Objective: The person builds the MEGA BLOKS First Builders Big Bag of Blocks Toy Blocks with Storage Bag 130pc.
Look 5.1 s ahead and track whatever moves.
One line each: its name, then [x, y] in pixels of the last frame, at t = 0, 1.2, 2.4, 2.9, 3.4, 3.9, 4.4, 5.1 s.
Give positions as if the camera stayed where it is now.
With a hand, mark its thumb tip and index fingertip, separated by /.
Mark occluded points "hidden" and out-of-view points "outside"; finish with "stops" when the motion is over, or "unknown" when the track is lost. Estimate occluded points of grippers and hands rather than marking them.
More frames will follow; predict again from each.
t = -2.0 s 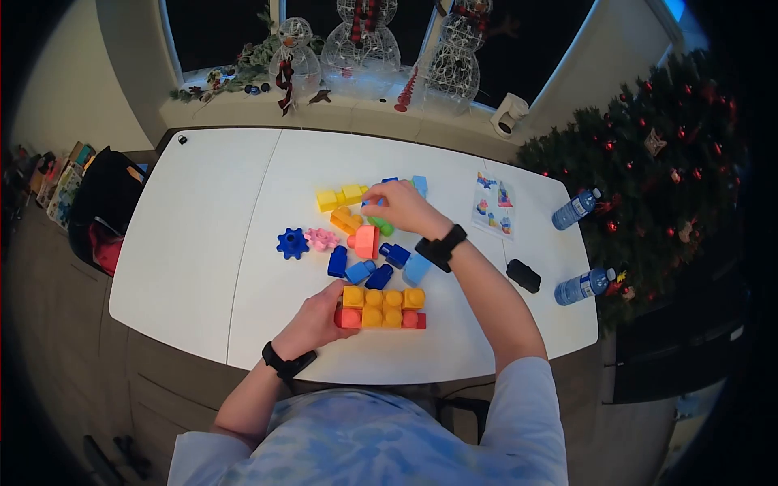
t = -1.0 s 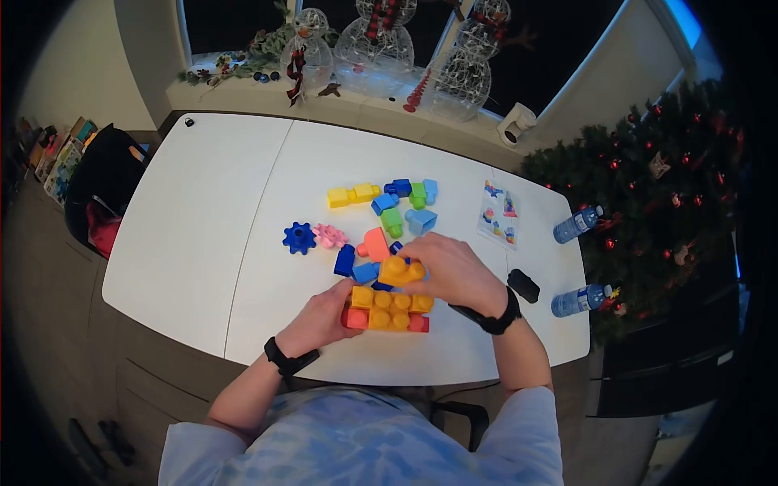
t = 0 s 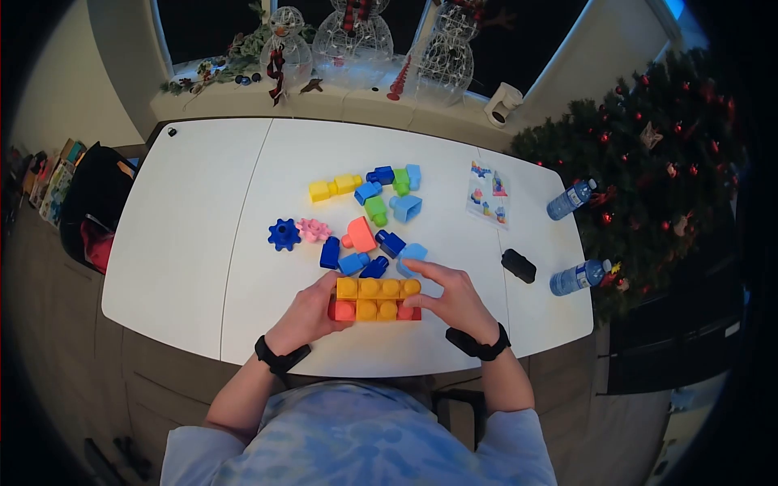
block structure with red base: [376, 303] [354, 317] [335, 269] [340, 262] stops
wide orange block: [379, 288] [353, 304] [332, 251] [339, 243] stops
dark blue block: [329, 253] [325, 263] [396, 241] [404, 237] stops
dark blue block: [390, 243] [390, 243] [452, 230] [450, 233] [449, 235] hidden hidden hidden
medium blue block: [354, 262] hidden hidden [428, 240] [424, 248] stops
green block: [376, 210] [376, 210] [399, 199] stops
wide light blue block: [405, 208] [405, 208] [426, 194] stops
wide light blue block: [411, 256] [411, 256] [470, 260] [458, 274] [453, 268] stops
wide coral block: [359, 234] [365, 227] hidden [434, 218] [432, 217] [430, 217] [436, 220] [436, 220]
pink gear block: [312, 230] hidden [390, 217] [408, 218] [397, 213] stops
left hand: [353, 320]/[346, 277] [330, 330]/[329, 292] [314, 291]/[305, 250] [324, 283]/[314, 234] [319, 280]/[309, 244] stops
right hand: [407, 296]/[405, 263] [344, 287]/[291, 248] [404, 249]/[398, 231] [432, 230]/[428, 202] [444, 225]/[448, 202] [427, 217]/[430, 198] [408, 175]/[399, 161] [325, 196]/[326, 176]

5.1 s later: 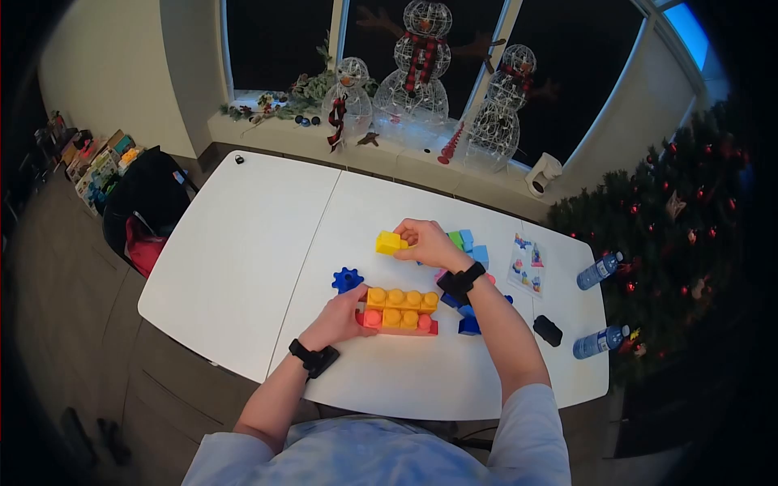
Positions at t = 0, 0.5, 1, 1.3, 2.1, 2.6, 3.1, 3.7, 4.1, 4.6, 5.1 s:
yellow block: [390, 243] [381, 289] stops
dark blue block: [438, 240] [438, 240] [437, 240] [436, 240] [402, 289] stops
dark blue block: [451, 298] [451, 298] [451, 298] [451, 298] hidden hidden [451, 296] [450, 282] [416, 290] stops
right hand: [394, 254]/[396, 235] [378, 299]/[382, 278] [424, 242]/[421, 218] [444, 233]/[433, 228] [401, 300]/[405, 277] [404, 299]/[408, 271] [460, 303]/[468, 282] [453, 294]/[459, 272] [419, 302]/[418, 279] [420, 301]/[417, 277] [409, 253]/[402, 236]

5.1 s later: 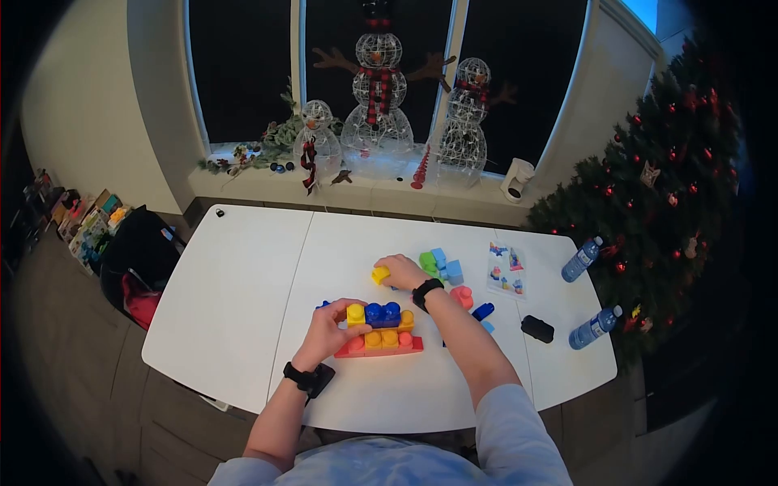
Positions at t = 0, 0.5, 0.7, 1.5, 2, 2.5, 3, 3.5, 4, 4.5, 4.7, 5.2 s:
yellow block: [381, 275] [415, 289] [409, 309] stops
green block: [433, 272] [433, 272] [433, 272] [433, 272] [433, 272] [433, 272] [431, 277] [428, 261] [355, 308] stops
right hand: [384, 279]/[375, 264] [421, 292]/[410, 272] [412, 316]/[401, 286] [404, 322]/[400, 298] [463, 304]/[464, 294] [453, 320]/[457, 306] [441, 282]/[442, 271] [431, 271]/[432, 258] [356, 308]/[348, 292] [391, 259]/[384, 241] [414, 272]/[400, 262] [482, 265]/[467, 257]

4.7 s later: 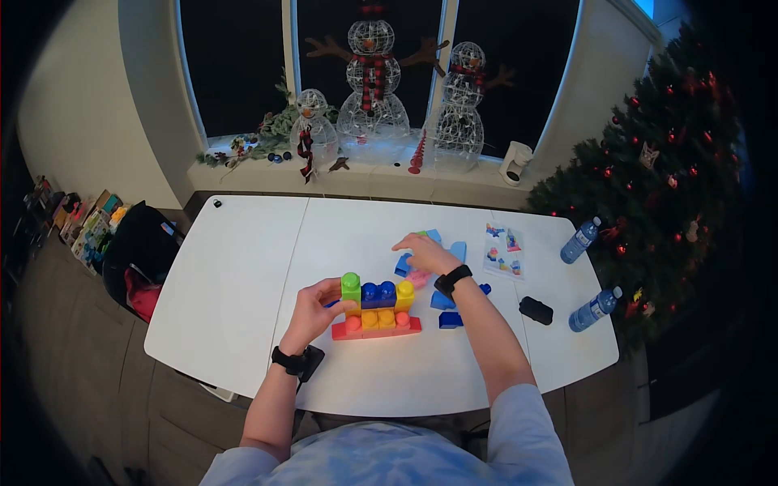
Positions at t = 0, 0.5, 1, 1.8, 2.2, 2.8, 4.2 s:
dark blue block: [484, 289] [484, 289] [481, 275] [375, 281] stops
dark blue block: [451, 321] [451, 321] [451, 321] [451, 321] [451, 321] [442, 278] [391, 282]
green block: [421, 234] [421, 234] [421, 234] [421, 234] [421, 234] [421, 234] [416, 250]
left hand: [354, 301]/[349, 281] [364, 305]/[360, 283] [367, 302]/[360, 280] stops
right hand: [408, 253]/[394, 243] [477, 245]/[462, 237] [481, 284]/[483, 266] [372, 291]/[369, 272] [442, 270]/[444, 244] [437, 287]/[436, 263] [422, 252]/[409, 241]

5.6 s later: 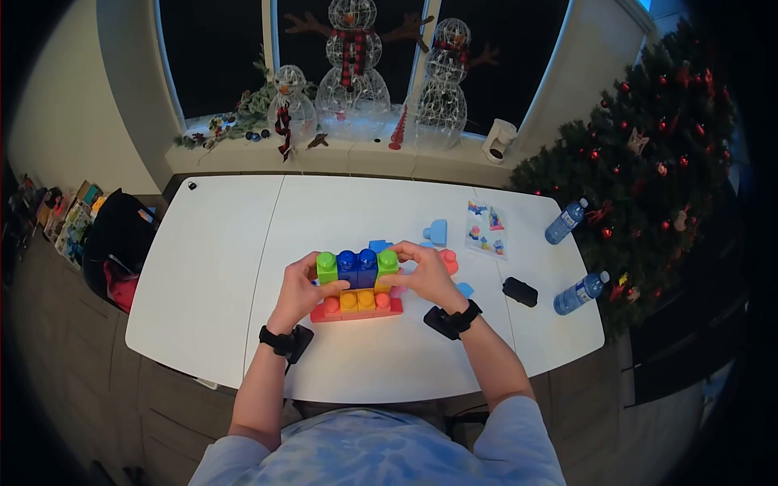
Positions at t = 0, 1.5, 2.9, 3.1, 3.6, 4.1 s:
medium blue block: [379, 245] [379, 245] hidden hidden [407, 265] [394, 221]
medium blue block: [425, 280] [425, 280] [343, 252] stops
left hand: [348, 282]/[337, 262] [342, 281]/[331, 264] [341, 275]/[333, 251] [341, 275]/[333, 251] [346, 271]/[337, 242] [346, 271]/[338, 245]
right hand: [380, 278]/[383, 252] [467, 241]/[464, 229] [349, 259]/[332, 224] [349, 262]/[333, 224] [415, 256]/[401, 245] [394, 236]/[386, 201]

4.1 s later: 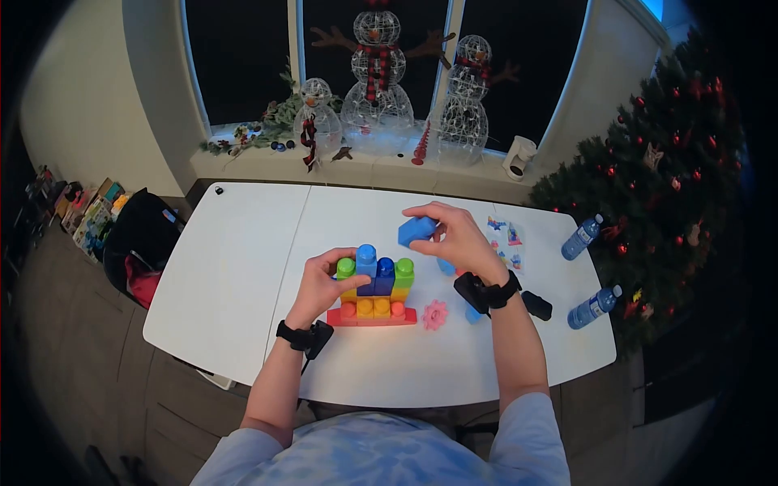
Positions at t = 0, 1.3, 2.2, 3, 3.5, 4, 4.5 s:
medium blue block: [416, 231] [384, 261] [387, 260] [387, 266] stops
small light blue block: [454, 267] [454, 267] [454, 267] [444, 292] [440, 300] [435, 228] [382, 224]
wide light blue block: [473, 313] [473, 313] [468, 253] [371, 246] stops
left hand: [369, 277]/[362, 252] [367, 277]/[360, 252] [380, 273]/[371, 241] stops
right hand: [416, 244]/[409, 211] [451, 260]/[441, 242] [444, 262]/[471, 237] [366, 253]/[372, 228] [448, 288]/[434, 276] [434, 238]/[437, 209] [380, 239]/[383, 210]

